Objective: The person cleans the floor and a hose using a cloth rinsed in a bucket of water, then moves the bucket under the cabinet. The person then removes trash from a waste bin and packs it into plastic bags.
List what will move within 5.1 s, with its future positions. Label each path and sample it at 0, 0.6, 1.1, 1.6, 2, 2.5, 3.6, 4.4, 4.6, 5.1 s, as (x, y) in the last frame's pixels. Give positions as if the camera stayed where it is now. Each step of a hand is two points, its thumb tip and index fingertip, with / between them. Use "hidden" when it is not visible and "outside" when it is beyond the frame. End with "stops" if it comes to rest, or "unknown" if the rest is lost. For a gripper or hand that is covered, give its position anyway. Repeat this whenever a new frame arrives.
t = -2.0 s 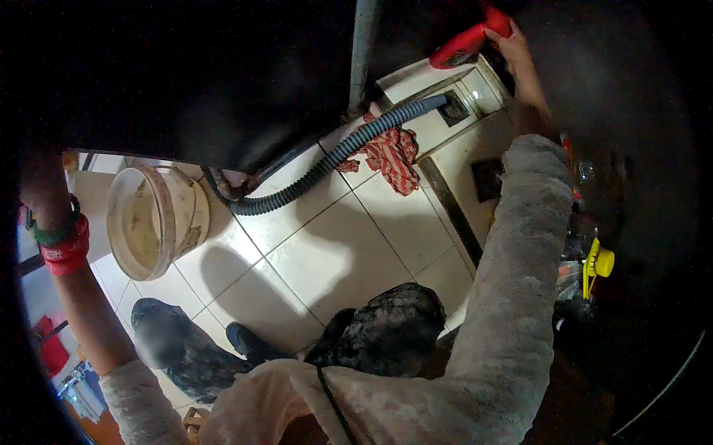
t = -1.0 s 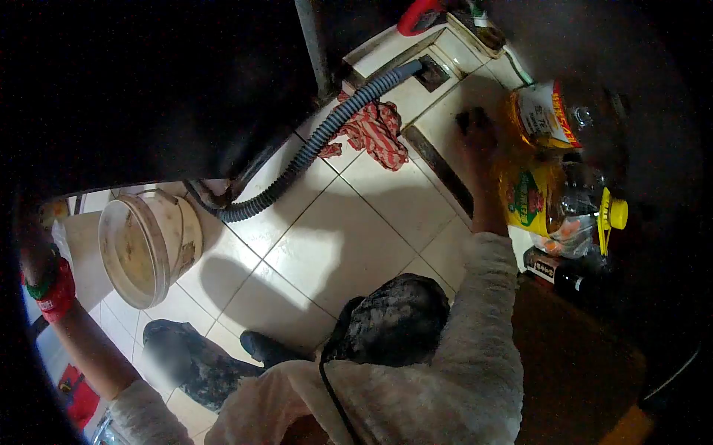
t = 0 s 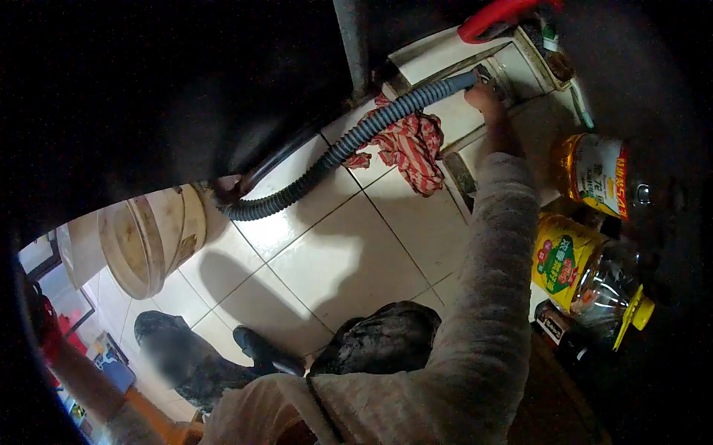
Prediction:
red and white striped cloth: (410, 147) (396, 138) (478, 305) (437, 224) (359, 228) (311, 215) (427, 227) (463, 317) (467, 289) (384, 176)
grey corrugated drain hose: (332, 159) (332, 159) (332, 159) (332, 159) (311, 170) (293, 174) (314, 180) (321, 189) stops
right hand: (471, 96)/(476, 79) (387, 138)/(421, 112) (496, 315)/(518, 309) (418, 221)/(440, 206) (327, 258)/(320, 239) (284, 234)/(293, 216) (414, 219)/(426, 210) (467, 309)/(485, 308) (472, 280)/(486, 276) (374, 196)/(386, 174)

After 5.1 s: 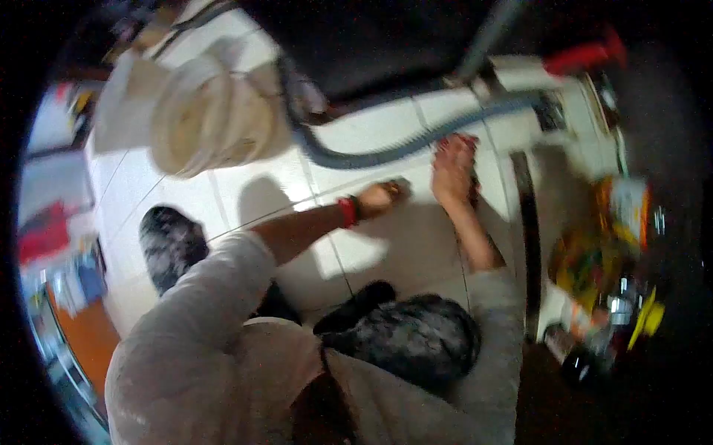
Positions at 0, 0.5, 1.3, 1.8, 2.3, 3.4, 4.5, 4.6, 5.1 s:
red and white striped cloth: (457, 158) (445, 156) (440, 157) (376, 162) (382, 225) (468, 175) (462, 191) (480, 177) (570, 123)
grey corrugated drain hose: (384, 157) (384, 157) (382, 159) (368, 125) (371, 143) (399, 145) stops
left hand: (398, 201)/(402, 199) (90, 105)/(93, 105) (299, 151)/(311, 121) (325, 148)/(351, 134) (323, 165)/(349, 160) (459, 148)/(476, 166) (457, 190)/(461, 203) (484, 190)/(477, 194) (568, 149)/(576, 135)
right hand: (448, 168)/(465, 152) (432, 162)/(444, 136) (434, 173)/(432, 143) (396, 173)/(393, 168) (403, 225)/(403, 212) (511, 172)/(489, 141) (463, 177)/(465, 172) (486, 154)/(486, 153) (582, 112)/(581, 126)

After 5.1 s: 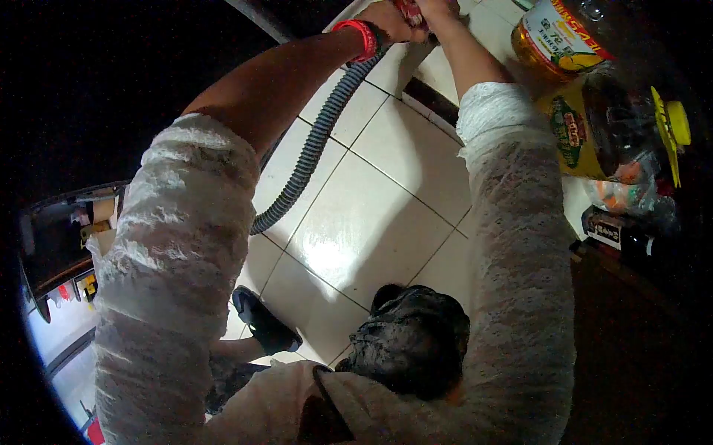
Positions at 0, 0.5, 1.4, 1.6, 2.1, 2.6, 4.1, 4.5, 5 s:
red and white striped cloth: (411, 12) (378, 114) (362, 110) (364, 112) (358, 110) (349, 119) (337, 125) stops
square metal drain cover: (427, 24) (427, 24) (416, 22) (415, 23) (400, 22) (386, 21) hidden hidden hidden
left hand: (428, 35)/(427, 16) (336, 83)/(340, 95) (382, 135)/(381, 108) (381, 137)/(379, 110) (378, 129)/(373, 104) (312, 245)/(313, 219) (127, 362)/(129, 353) (162, 428)/(169, 427) (102, 389)/(107, 387)
right hand: outside/(425, 4) (421, 106)/(423, 103) (413, 30)/(421, 19) (412, 31)/(417, 20) (415, 36)/(411, 24) (345, 139)/(349, 103) (130, 338)/(141, 321) (90, 311)/(96, 297) unknown

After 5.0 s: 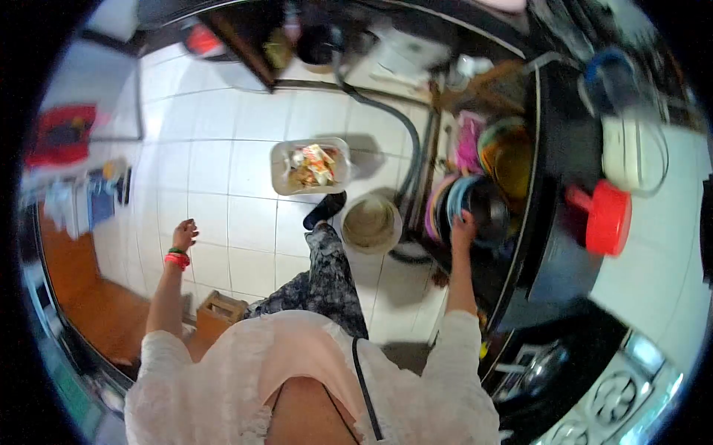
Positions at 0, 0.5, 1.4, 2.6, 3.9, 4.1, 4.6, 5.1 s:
red plastic bag: (204, 41) (204, 41) (204, 41) (174, 99) (199, 38) stops
clear plastic bag with green print: hidden hidden (206, 15) (206, 15) (208, 25) (190, 53) (159, 95) (183, 89)
left hand: (195, 224)/(195, 220) (259, 201)/(258, 197) (174, 167)/(176, 168) (153, 101)/(154, 97) (189, 45)/(188, 44) (171, 71)/(169, 69) (144, 113)/(143, 107) (125, 128)/(131, 127)
right hand: (453, 215)/(457, 213) (358, 208)/(360, 206) (187, 84)/(191, 73) (196, 15)/(202, 7) (221, 10)/(231, 5) outside (168, 47)/(176, 42) (169, 76)/(174, 74)

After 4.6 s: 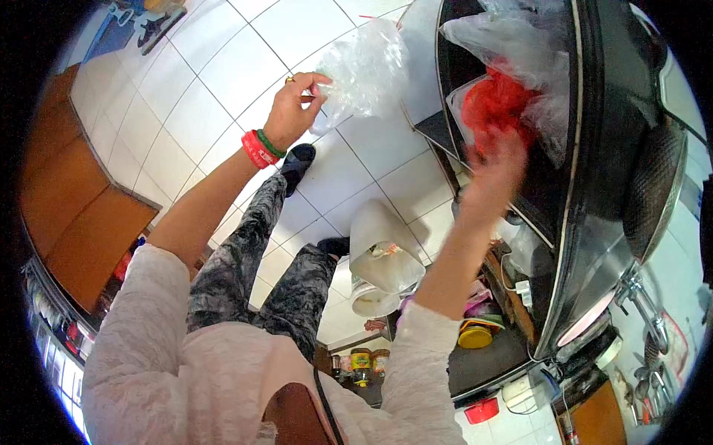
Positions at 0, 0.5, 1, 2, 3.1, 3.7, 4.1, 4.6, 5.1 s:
clear plastic bag with green print: (362, 69) (392, 101) (312, 80) (355, 59) (249, 78) (156, 88) (473, 126) hidden hidden
plain clear plastic bag: (501, 39) (501, 39) (501, 39) (501, 39) (354, 55) (323, 253) (294, 247) (308, 247) (309, 264)
left hand: (323, 97)/(331, 83) (260, 77)/(271, 76) (234, 67)/(249, 66) (465, 24)/outside (279, 14)/(285, 20) (187, 68)/(188, 63) (519, 84)/(529, 70) (493, 89)/(500, 73) (512, 63)/(518, 46)
right hand: (502, 137)/(505, 127) (427, 123)/(428, 118) (452, 130)/(453, 133) (547, 154)/(554, 166) (397, 111)/(415, 112) (302, 263)/(298, 263) (290, 261)/(288, 260) (289, 280)/(287, 279) (294, 286)/(288, 286)

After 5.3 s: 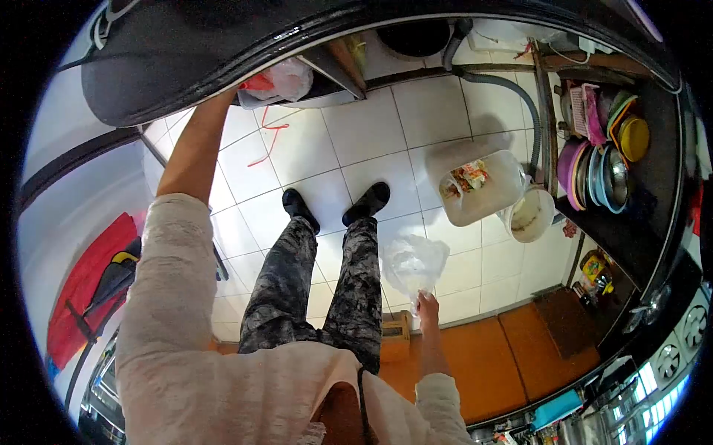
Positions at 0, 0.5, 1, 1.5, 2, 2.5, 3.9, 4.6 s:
clear plastic bag with green print: hidden hidden (274, 86) (262, 113) stops
plain clear plastic bag: (413, 264) (420, 263) (449, 266) (510, 303) (551, 259) (540, 266) (504, 234) (460, 225)
left hand: (236, 49)/(224, 41) (247, 59)/(234, 48) (283, 96)/(245, 74) (471, 277)/(469, 253) (517, 216)/(521, 203) (517, 272)/(517, 270) (460, 232)/(456, 210) (462, 206)/(456, 194)
right hand: (419, 292)/(417, 292) (429, 291)/(427, 292) (447, 293)/(448, 288) (519, 326)/(508, 318) (578, 274)/(581, 262) (544, 284)/(540, 282) (524, 201)/(527, 200) (477, 189)/(476, 172)

